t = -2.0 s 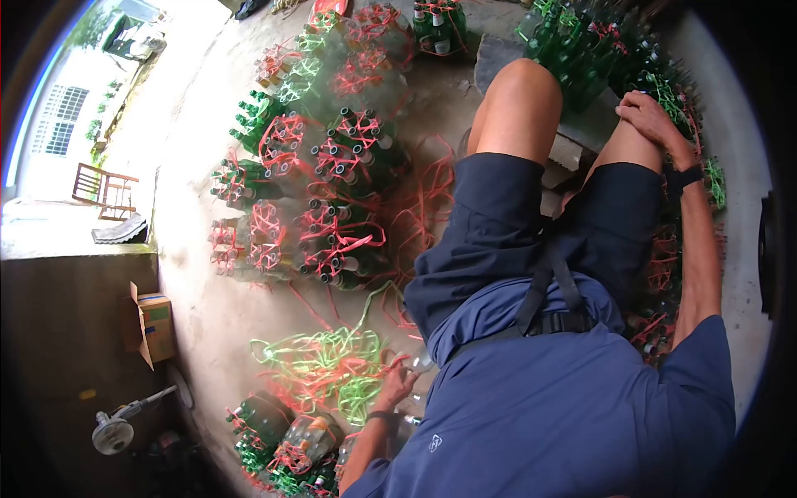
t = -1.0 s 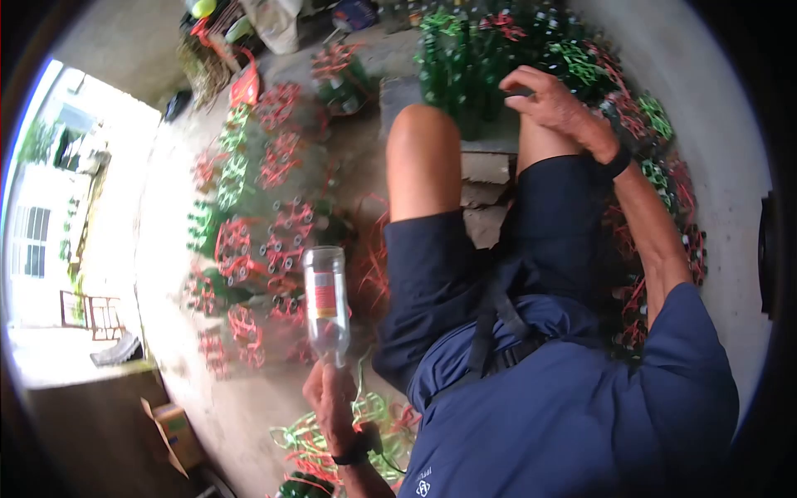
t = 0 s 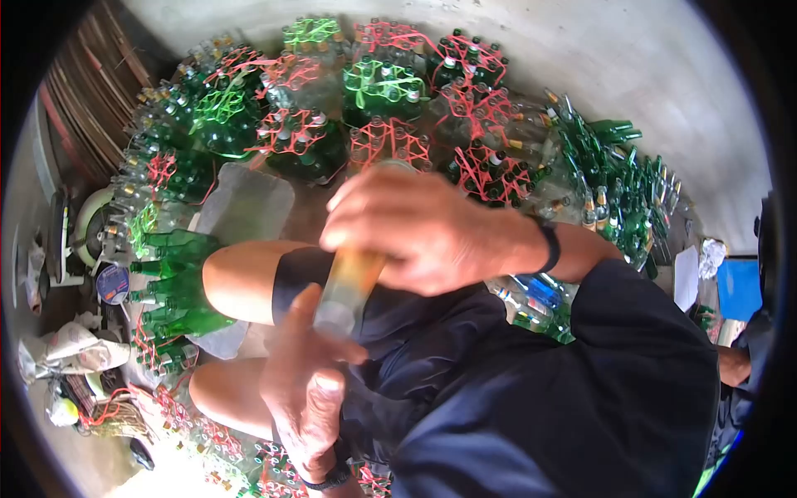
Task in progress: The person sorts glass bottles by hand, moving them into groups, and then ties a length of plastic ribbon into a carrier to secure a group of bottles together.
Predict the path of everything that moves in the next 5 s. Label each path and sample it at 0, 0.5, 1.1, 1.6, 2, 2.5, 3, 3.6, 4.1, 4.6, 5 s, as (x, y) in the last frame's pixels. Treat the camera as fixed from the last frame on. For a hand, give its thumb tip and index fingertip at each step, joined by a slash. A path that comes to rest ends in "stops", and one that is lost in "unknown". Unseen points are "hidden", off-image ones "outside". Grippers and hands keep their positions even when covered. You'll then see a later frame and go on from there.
clear glass bottle with red and gold label: (357, 268) (562, 163) (556, 204) (537, 217) (531, 214) stops
left hand: (325, 366)/(305, 296) (247, 332)/(233, 301) (198, 344)/(189, 329) (191, 362)/(186, 348) (192, 364)/(188, 351) (199, 365)/(195, 350) (200, 365)/(195, 350) (201, 366)/(194, 353) (200, 366)/(194, 353) (201, 370)/(194, 359) (205, 371)/(199, 360)
right hand: (365, 261)/(341, 242) (560, 138)/(561, 112) (564, 187)/(569, 179) (540, 211)/(553, 205) (530, 212)/(541, 205) (531, 216)/(539, 207) (533, 212)/(542, 206) (532, 251)/(533, 246) (520, 261)/(518, 252) (523, 252)/(520, 242) (517, 251)/(513, 236)

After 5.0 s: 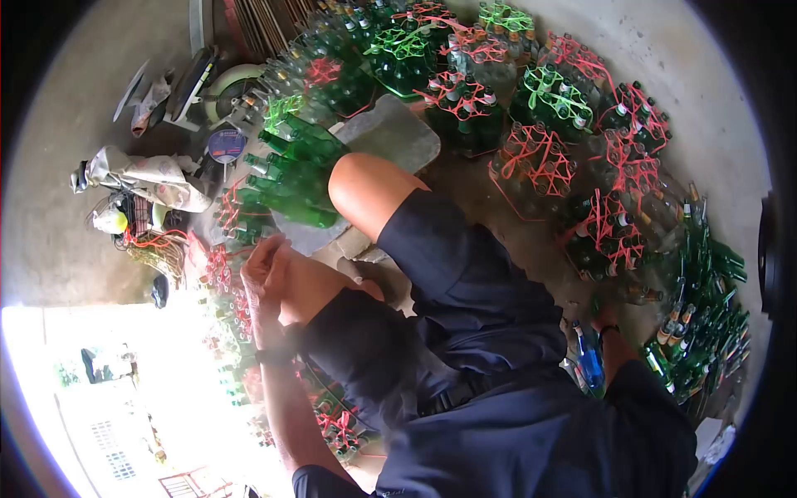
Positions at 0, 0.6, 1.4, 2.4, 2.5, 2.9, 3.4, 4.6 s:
green glass bottle: (603, 317) (607, 327) (617, 323) (348, 107) (318, 115) (304, 158) (305, 169) (314, 167)
left hand: (282, 247)/(282, 235) (283, 241)/(283, 231) (279, 241)/(280, 232) (269, 254)/(269, 241) (267, 254)/(268, 241) (270, 253)/(271, 241) (273, 255)/(273, 240) (278, 251)/(276, 238)
right hand: (594, 316)/(599, 301) (595, 324)/(599, 312) (608, 320)/(615, 306) (396, 96)/(400, 81) (355, 101)/(359, 86) (324, 153)/(319, 139) (325, 172)/(320, 159) (331, 175)/(323, 150)

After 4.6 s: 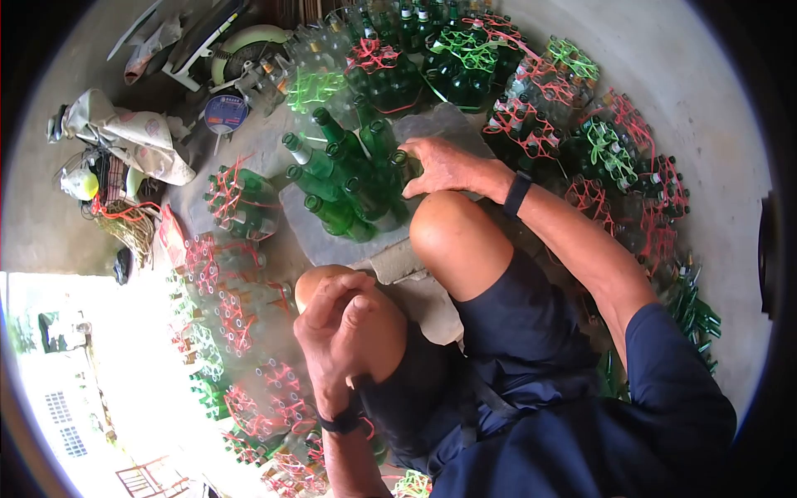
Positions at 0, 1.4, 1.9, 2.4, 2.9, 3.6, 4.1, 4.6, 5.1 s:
green glass bottle: hidden (603, 355) (598, 357) (596, 361) (591, 362) (591, 349) (576, 294) (572, 280) (565, 277)
left hand: (363, 297)/(357, 276) (363, 270)/(354, 249) (356, 261)/(352, 245) (357, 258)/(355, 246) (372, 262)/(365, 250) (374, 265)/(368, 251) (364, 263)/(358, 249) (369, 264)/(362, 250) (370, 266)/(363, 252)
right hand: (408, 191)/(398, 156) (606, 362)/(607, 360) (591, 351)/(594, 340) (589, 347)/(592, 338) (586, 348)/(589, 338) (600, 351)/(602, 339) (587, 305)/(598, 292) (591, 296)/(600, 283) (571, 360)/(575, 351)

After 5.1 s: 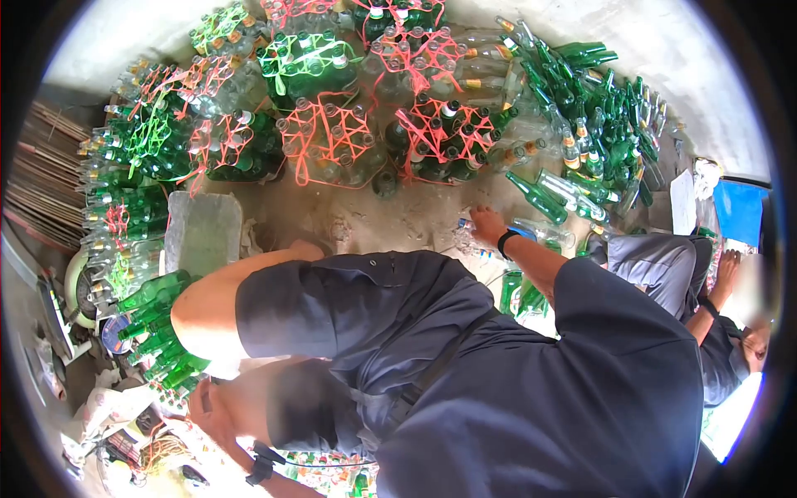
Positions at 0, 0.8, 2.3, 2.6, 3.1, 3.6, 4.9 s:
blue glass bottle: (496, 232) (513, 220) (509, 184) stops
clear glass bottle with gold neck: hidden (510, 259) (510, 259) (503, 258) (514, 243) (525, 225) (533, 200)
right hand: (475, 230)/(471, 219) (500, 209)/(504, 196) (487, 240)/(496, 225) (479, 262)/(477, 251) (500, 239)/(499, 229) (530, 212)/(534, 202) (547, 194)/(553, 191)

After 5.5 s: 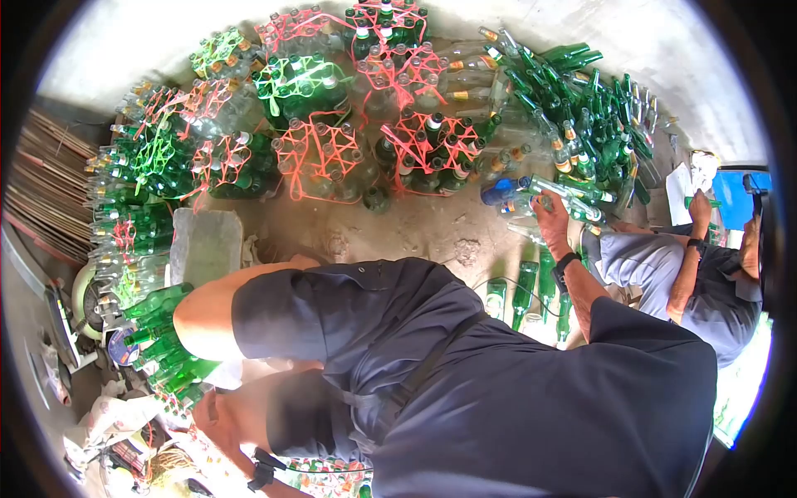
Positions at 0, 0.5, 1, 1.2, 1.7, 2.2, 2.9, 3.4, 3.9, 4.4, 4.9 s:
green beer bottle with label: (496, 299) (496, 299) (504, 299) (506, 300) (487, 295) (481, 288) (481, 254) (486, 230) (482, 200) (475, 186) (474, 187)
right hand: (532, 203)/(540, 194) (495, 290)/(502, 287) (494, 294)/(507, 286) (497, 303)/(510, 297) (467, 299)/(485, 287) (469, 286)/(474, 269) (465, 230)/(463, 243) (479, 205)/(470, 213) (487, 183)/(469, 195) (490, 180)/(471, 185) (502, 261)/(503, 266)

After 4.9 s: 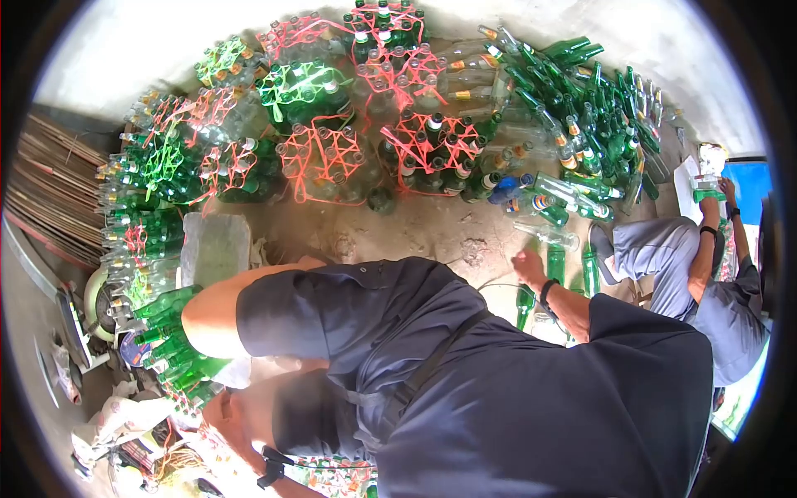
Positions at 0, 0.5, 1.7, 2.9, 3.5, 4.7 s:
green glass bottle: (527, 295) (528, 287) (496, 248) (498, 209) stops
green glass bottle: (555, 265) (555, 265) (555, 265) (555, 265) (557, 269) (529, 280)
right hand: (509, 260)/(510, 265) (523, 283)/(536, 276) (496, 264)/(510, 253) (517, 196)/(505, 215) (543, 272)/(561, 267) (517, 282)/(537, 264)

